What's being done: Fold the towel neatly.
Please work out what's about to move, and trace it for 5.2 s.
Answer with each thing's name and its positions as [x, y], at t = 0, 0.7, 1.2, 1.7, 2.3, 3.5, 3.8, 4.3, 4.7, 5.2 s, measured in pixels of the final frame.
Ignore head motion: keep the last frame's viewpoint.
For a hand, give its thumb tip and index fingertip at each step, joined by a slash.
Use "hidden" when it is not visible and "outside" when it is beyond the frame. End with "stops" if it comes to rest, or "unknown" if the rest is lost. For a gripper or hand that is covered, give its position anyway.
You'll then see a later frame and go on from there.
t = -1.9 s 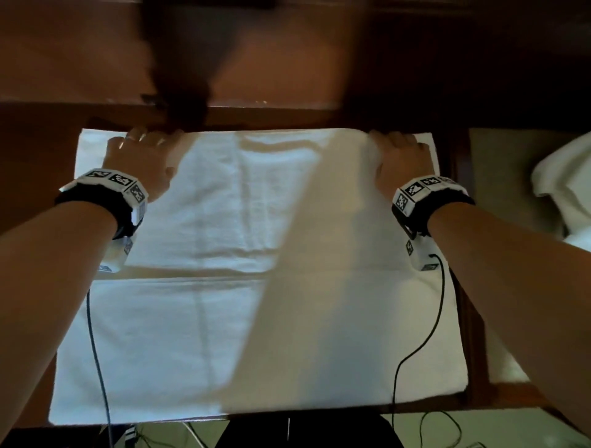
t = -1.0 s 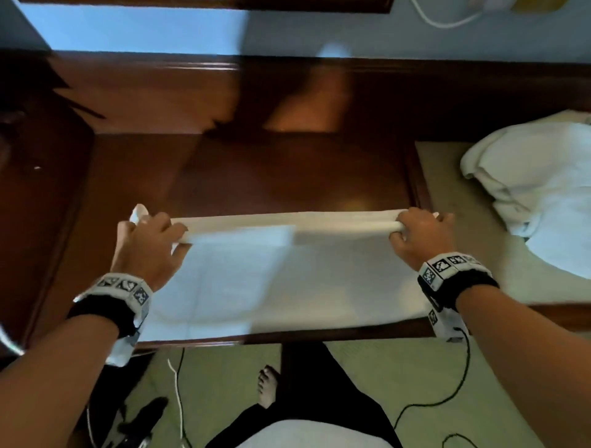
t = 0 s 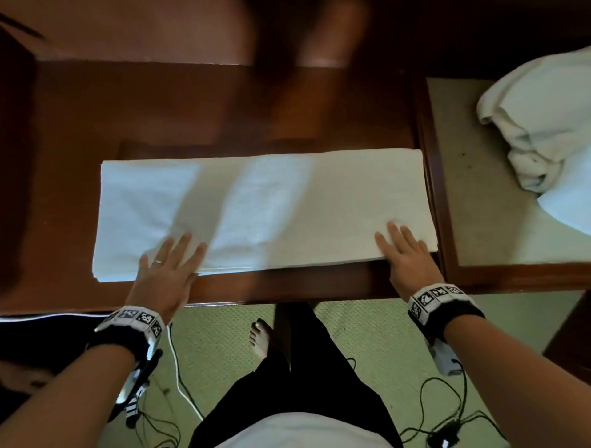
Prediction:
white hotel towel with gold lettering: [266, 212] [271, 214] [267, 216] [258, 214] [247, 212] [341, 160] [335, 176] [339, 191] [349, 168] [340, 181]
left hand: [193, 274]/[200, 249] [132, 305]/[143, 272] [228, 250]/[222, 216] [248, 241]/[224, 206] [247, 235]/[218, 202] [262, 216]/[256, 213] [272, 242]/[277, 210] [275, 236]/[285, 226] [291, 210]/[303, 194] [274, 244]/[277, 229]
right hand: [404, 267]/[380, 234] [349, 269]/[341, 254] [308, 252]/[302, 226] [278, 225]/[284, 197] [407, 217]/[413, 203] [362, 154]/[373, 121] [324, 253]/[323, 232] [357, 273]/[352, 254] [394, 229]/[389, 216] [366, 269]/[368, 256]

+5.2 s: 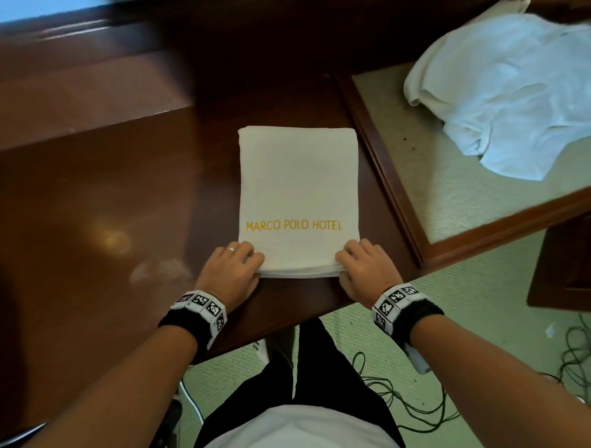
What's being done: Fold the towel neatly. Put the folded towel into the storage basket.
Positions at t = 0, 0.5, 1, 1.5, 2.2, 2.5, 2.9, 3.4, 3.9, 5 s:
white hotel towel with gold lettering: [298, 200] [298, 201] [300, 199] [302, 198] [300, 220] [319, 233] [483, 204] outside outside outside
left hand: [254, 280]/[252, 264] [283, 258]/[263, 238] [260, 215]/[242, 180] [283, 190]/[267, 157] [274, 255]/[259, 246] [291, 253]/[274, 233] [436, 207]/[422, 176] outside outside outside
right hand: [347, 276]/[345, 263] [324, 255]/[335, 250] [346, 220]/[353, 198] [329, 185]/[336, 155] [324, 255]/[341, 251] [352, 252]/[365, 245] [491, 222]/[510, 215] outside outside outside

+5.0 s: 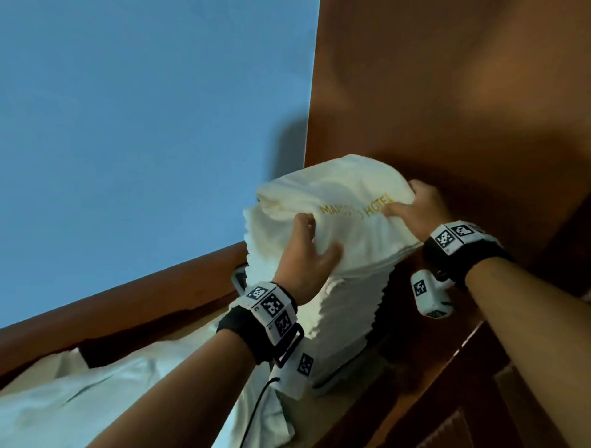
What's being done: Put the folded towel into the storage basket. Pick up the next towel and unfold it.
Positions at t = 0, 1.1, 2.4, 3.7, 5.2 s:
white hotel towel with gold lettering: [340, 211] [321, 225] [322, 220] [248, 234] [248, 234]
white hotel towel with gold lettering: [83, 402] [83, 402] [83, 402] outside [34, 441]
left hand: [344, 241]/[322, 226] [265, 208]/[242, 217] [312, 227]/[301, 203] [16, 447]/[13, 438] outside
right hand: [383, 211]/[395, 199] [365, 238]/[372, 239] [315, 247]/[322, 230] [118, 404]/[134, 411] outside

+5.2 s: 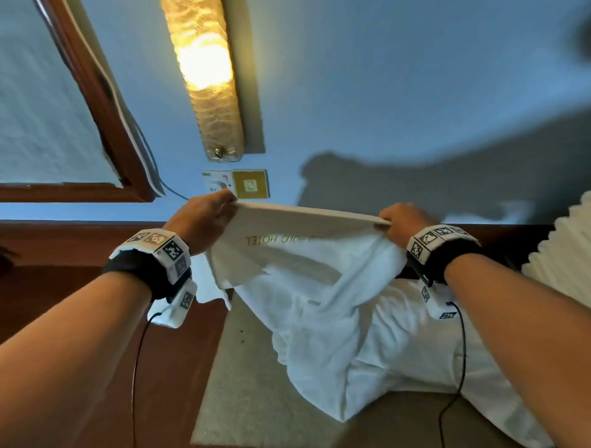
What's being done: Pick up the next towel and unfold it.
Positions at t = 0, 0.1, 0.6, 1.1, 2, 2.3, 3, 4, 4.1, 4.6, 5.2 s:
white hotel towel with gold lettering: [319, 300] [295, 303] [171, 366] [165, 346] [142, 323] [124, 322] [66, 349] [151, 328] [139, 341] outside outside
left hand: [234, 203]/[236, 205] [190, 200]/[193, 201] [150, 309]/[157, 273] [103, 253]/[100, 273] [109, 202]/[109, 220] outside outside [38, 227]/[51, 265] [37, 248]/[38, 287] outside outside
right hand: [379, 227]/[380, 233] [359, 224]/[366, 233] [177, 248]/[169, 249] [199, 252]/[215, 261] [152, 218]/[162, 232] [214, 288]/[210, 297] [95, 320]/[110, 335] [259, 323]/[256, 333] [258, 314]/[244, 317] outside outside

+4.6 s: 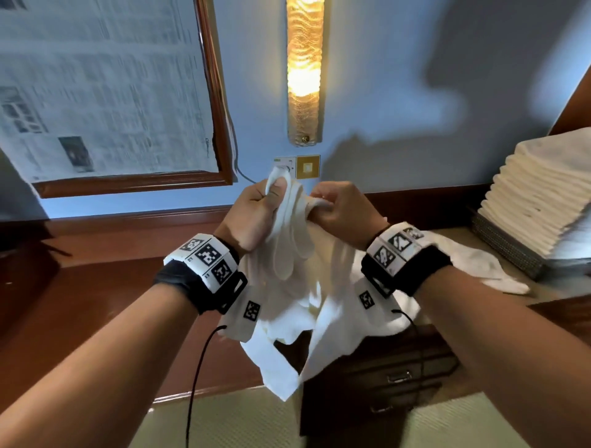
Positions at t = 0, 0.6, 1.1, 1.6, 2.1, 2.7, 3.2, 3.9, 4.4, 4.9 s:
white hotel towel with gold lettering: [300, 282] [197, 397] outside [132, 391] [139, 398] [14, 417] [37, 376] [92, 400] [162, 332] [195, 327]
left hand: [285, 177]/[293, 203] [136, 233]/[154, 274] [126, 248]/[142, 292] [54, 203]/[69, 243] [50, 237]/[37, 263] outside outside/[7, 143] [85, 227]/[97, 239] [70, 176]/[78, 193] [94, 174]/[91, 194]
right hand: [304, 210]/[312, 213] [293, 307]/[287, 307] [173, 278]/[200, 303] [256, 344]/[260, 353] [289, 226]/[289, 228] outside outside [77, 216]/[93, 213] [235, 318]/[241, 327] [331, 328]/[333, 330]

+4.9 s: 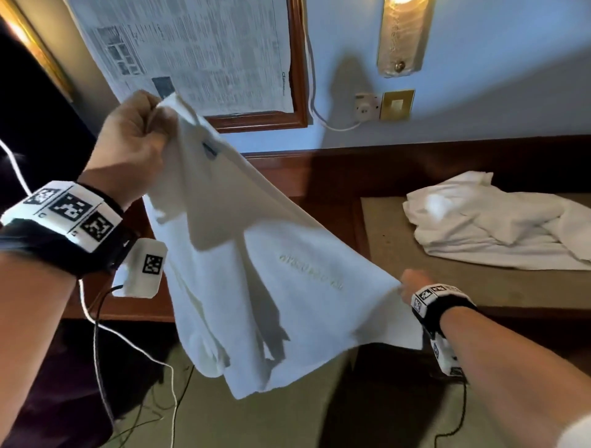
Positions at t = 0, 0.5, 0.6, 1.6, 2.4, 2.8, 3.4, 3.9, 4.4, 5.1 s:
white hotel towel with gold lettering: [263, 268] [269, 283] [265, 284] [251, 296] [240, 248] [280, 225] [297, 223] [312, 215] [345, 213] [315, 274]
left hand: [170, 106]/[169, 128] [273, 158]/[268, 167] [271, 157]/[265, 165] [216, 151]/[207, 168] [216, 113]/[227, 135] [256, 155]/[258, 161] [284, 167]/[288, 165] [305, 174]/[299, 177] [320, 201]/[315, 204] [292, 170]/[287, 172]
right hand: [401, 291]/[403, 294] [266, 192]/[275, 194] [269, 186]/[276, 187] [365, 335]/[366, 317] [235, 97]/[246, 116] [274, 46]/[264, 50] [305, 32]/[315, 54] [314, 22]/[318, 40] [377, 18]/[377, 35] [304, 173]/[327, 178]

